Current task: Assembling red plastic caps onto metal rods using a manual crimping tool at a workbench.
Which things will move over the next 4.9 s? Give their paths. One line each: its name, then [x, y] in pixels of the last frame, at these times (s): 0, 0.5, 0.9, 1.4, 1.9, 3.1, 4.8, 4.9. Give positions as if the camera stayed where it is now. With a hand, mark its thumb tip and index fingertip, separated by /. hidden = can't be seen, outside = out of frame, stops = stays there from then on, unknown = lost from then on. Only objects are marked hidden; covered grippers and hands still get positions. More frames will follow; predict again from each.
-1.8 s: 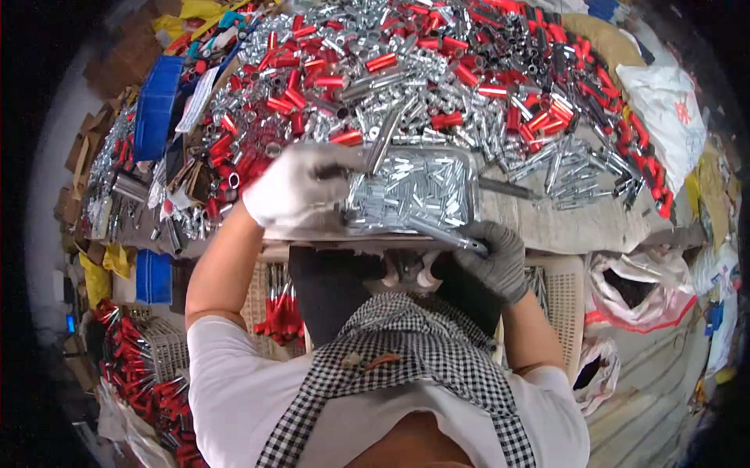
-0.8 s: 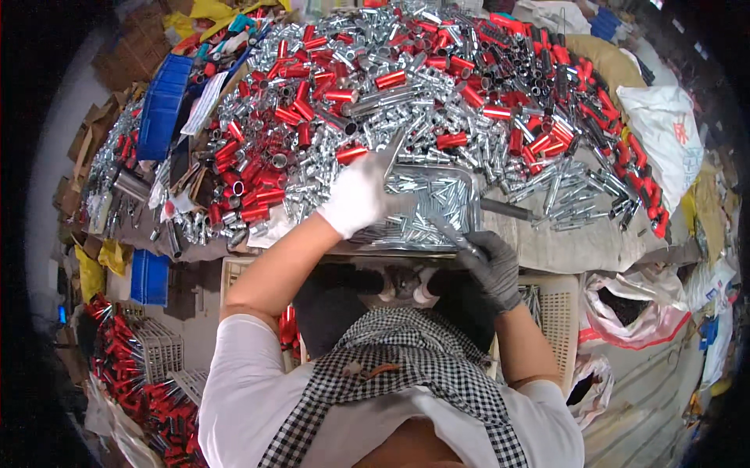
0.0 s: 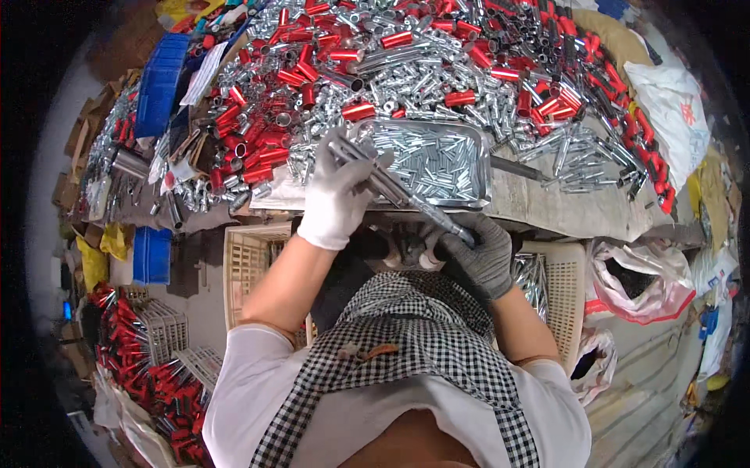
steel barrel rod: [443, 221] [439, 254] [444, 234] [462, 225] [440, 251] [445, 245] hidden hidden
slotted steel tube: [370, 171] [395, 238] [420, 219] [434, 210] [418, 242] [413, 237] [456, 248] [474, 259]
left hand: [368, 185]/[376, 163] [376, 237]/[392, 227] [419, 190]/[413, 188] [404, 149]/[410, 144] [403, 207]/[408, 217] [401, 244]/[406, 223] [354, 118]/[355, 105] [348, 124]/[349, 107]
right hand: [445, 238]/[453, 220] [428, 270]/[436, 231] [428, 249]/[433, 227] [446, 235]/[451, 222] [416, 262]/[421, 228] [442, 255]/[440, 223] [477, 307]/[473, 257] [532, 404]/[529, 369]

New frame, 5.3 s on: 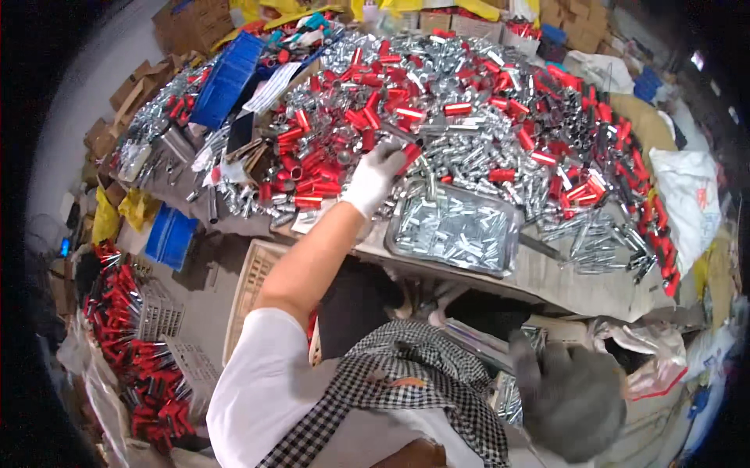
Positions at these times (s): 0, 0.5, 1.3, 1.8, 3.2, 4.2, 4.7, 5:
steel barrel rod: hidden [471, 291] [463, 297] [450, 288] [483, 290] [418, 315] [432, 314] [440, 313]
slotted steel tube: [475, 342] [454, 259] [442, 267] [445, 274] [485, 275] hidden hidden hidden
red metal sleeve: [407, 158] [417, 185] [418, 230] [437, 246] [486, 243] [439, 267] [457, 305] [464, 298]
left hand: [412, 163]/[411, 153] [398, 182]/[422, 174] [412, 230]/[422, 215] [429, 245]/[441, 214] [177, 363]/[204, 352] [443, 284]/[451, 288] [443, 328]/[450, 331] [456, 331]/[445, 323]
right hand: [538, 388]/[540, 350] [466, 313]/[465, 291] [459, 314]/[463, 291] [451, 306]/[442, 280] [490, 302]/[472, 285] [408, 328]/[410, 311] [475, 300]/[466, 269] [472, 300]/[469, 282]

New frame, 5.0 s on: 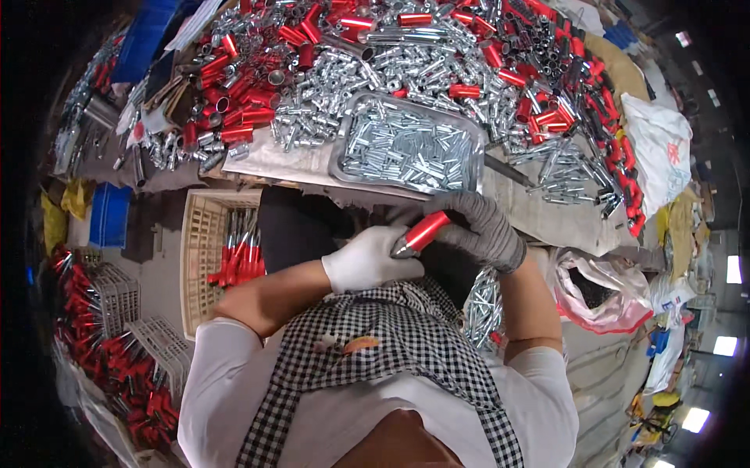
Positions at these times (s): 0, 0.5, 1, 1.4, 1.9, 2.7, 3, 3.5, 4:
steel barrel rod: [398, 249] [402, 234] hidden hidden hidden hidden hidden hidden hidden
red metal sleeve: [425, 230] [434, 218] [427, 232] [408, 228] [376, 227] [398, 197] [377, 165] [370, 167] [388, 177]
red and black pistol grip: hidden hidden hidden hidden hidden hidden hidden [564, 85] [530, 158]
dark coil spring: hidden hidden hidden hidden hidden hidden [399, 150] [387, 148] [416, 177]
left hand: [419, 269]/[405, 260] [421, 251]/[415, 229] [422, 269]/[424, 255] [410, 255]/[418, 238] [389, 253]/[387, 244] [397, 210]/[398, 188] [390, 190]/[379, 175] [382, 193]/[369, 177] [386, 191]/[384, 171]
right hand: [435, 234]/[430, 212] [439, 219]/[446, 200] [425, 224]/[435, 208] [424, 238]/[420, 189] [506, 146]/[509, 133] [434, 231]/[429, 156] [550, 77]/[563, 75] [572, 67]/[571, 73] [548, 160]/[519, 126]

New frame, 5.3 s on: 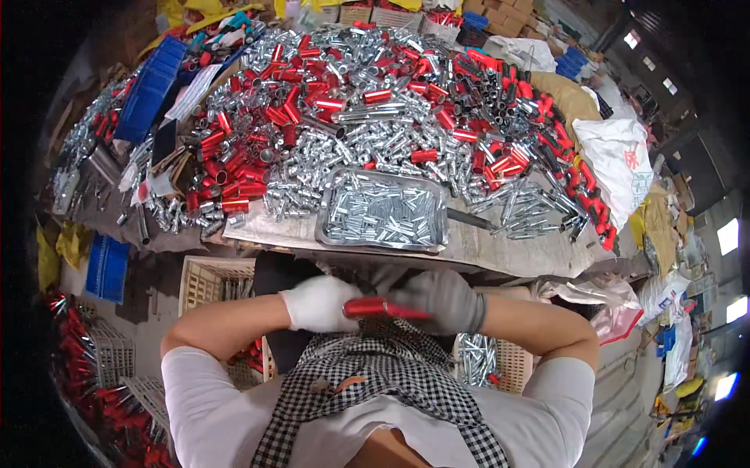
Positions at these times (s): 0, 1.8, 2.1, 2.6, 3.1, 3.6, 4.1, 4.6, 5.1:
steel barrel rod: hidden hidden [287, 243] [295, 254] [293, 257] [292, 259] [314, 164] [336, 227] [347, 263]
slotted steel tube: hidden hidden hidden hidden hidden hidden [315, 211] [316, 261] hidden
red metal sleeve: [366, 308] [361, 305] [368, 267] [373, 285] [373, 298] [362, 288] [318, 255] [300, 287] hidden
red and black pistol grip: [408, 311] [406, 310] [415, 286] [417, 306] [418, 292] [402, 300] [334, 300] [294, 312] [290, 316]
left hand: [352, 325]/[345, 313] [338, 315]/[338, 301] [343, 252]/[343, 247] [352, 281]/[345, 265] [356, 319]/[342, 301] [342, 288]/[335, 276] [296, 190]/[331, 199] [330, 247]/[342, 256] [354, 276]/[359, 268]
right hand: [408, 315]/[391, 303] [405, 308]/[395, 284] [411, 287]/[386, 279] [406, 310]/[390, 290] [411, 303]/[401, 281] [389, 317]/[386, 301] [356, 309]/[338, 257] [463, 153]/[461, 155] [361, 261]/[343, 245]

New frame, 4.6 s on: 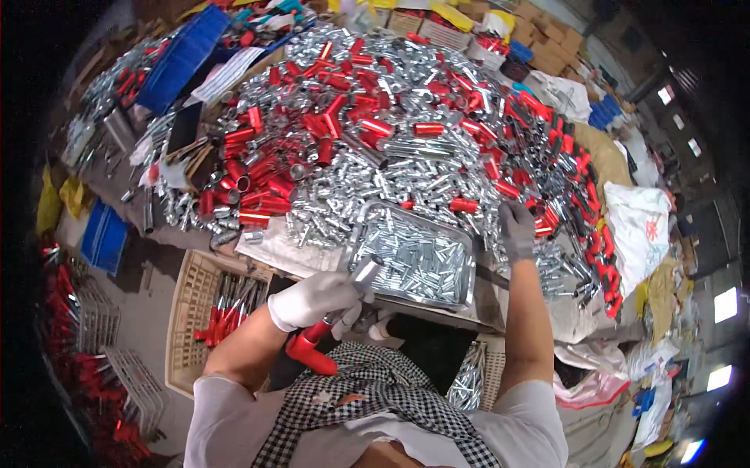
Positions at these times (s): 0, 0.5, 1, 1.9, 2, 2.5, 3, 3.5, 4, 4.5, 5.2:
steel barrel rod: [364, 274] [368, 311] [352, 293] [364, 308] [365, 315] [365, 331] [367, 335] [369, 340] [310, 279] [352, 321] hidden
slotted steel tube: [337, 307] hidden hidden hidden hidden hidden hidden hidden hidden [371, 337] hidden
red metal sleeve: [316, 330] hidden hidden hidden hidden hidden hidden hidden hidden [387, 349] hidden
red and black pistol grip: [307, 355] [300, 355] [293, 328] hidden hidden hidden hidden hidden [319, 362] [418, 368] [404, 366]
steel nozzle tip: hidden [380, 309] [369, 285] [388, 299] [390, 303] [389, 325] [394, 329] [392, 340] [316, 262] [339, 310] hidden
left hand: [355, 296]/[365, 304] [375, 329]/[380, 318] [362, 314]/[376, 288] [372, 325]/[377, 305] [369, 333]/[366, 317] [375, 349]/[373, 331] [372, 349]/[371, 333] [376, 353]/[375, 336] [322, 301]/[321, 298] [372, 319]/[382, 315] [397, 336]/[409, 333]
right hand: [501, 206]/[498, 207] [386, 318]/[371, 300] [367, 299]/[355, 269] [420, 262]/[418, 238] [416, 310]/[413, 280] [397, 339]/[384, 294] [410, 324]/[409, 288] [399, 351]/[389, 317] [376, 350]/[376, 319] [413, 378]/[402, 347] [398, 340]/[397, 341]

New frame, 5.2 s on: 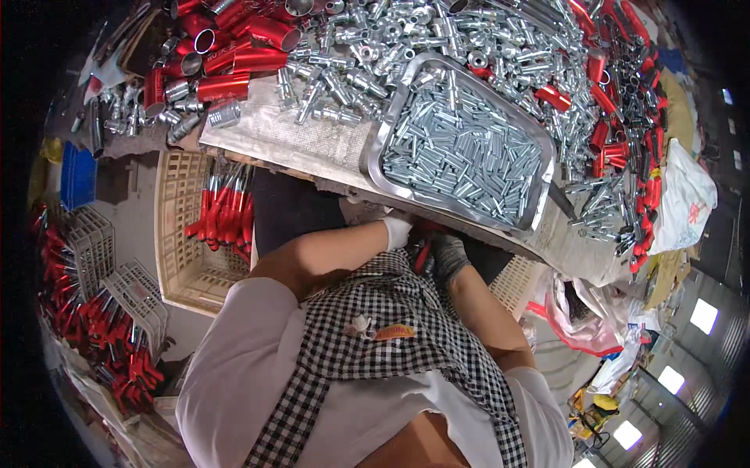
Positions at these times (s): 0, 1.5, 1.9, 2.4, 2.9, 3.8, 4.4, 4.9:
red and black pistol grip: [422, 255] [419, 227] [439, 279] [236, 254] hidden hidden hidden hidden
thin steel rod: hidden hidden hidden hidden hidden [594, 235] [505, 236] [521, 271]
left hand: [421, 219]/[433, 217] [407, 211]/[409, 227] [276, 162]/[313, 166] [253, 227]/[257, 227] [236, 210]/[237, 191] [348, 209]/[360, 199] [506, 260]/[516, 252] outside
right hand: [421, 225]/[419, 223] [420, 231]/[408, 214] [440, 256]/[406, 243] [346, 248]/[329, 246] [413, 250]/[393, 238] [590, 235]/[599, 228] [498, 247]/[479, 234] [555, 247]/[543, 219]

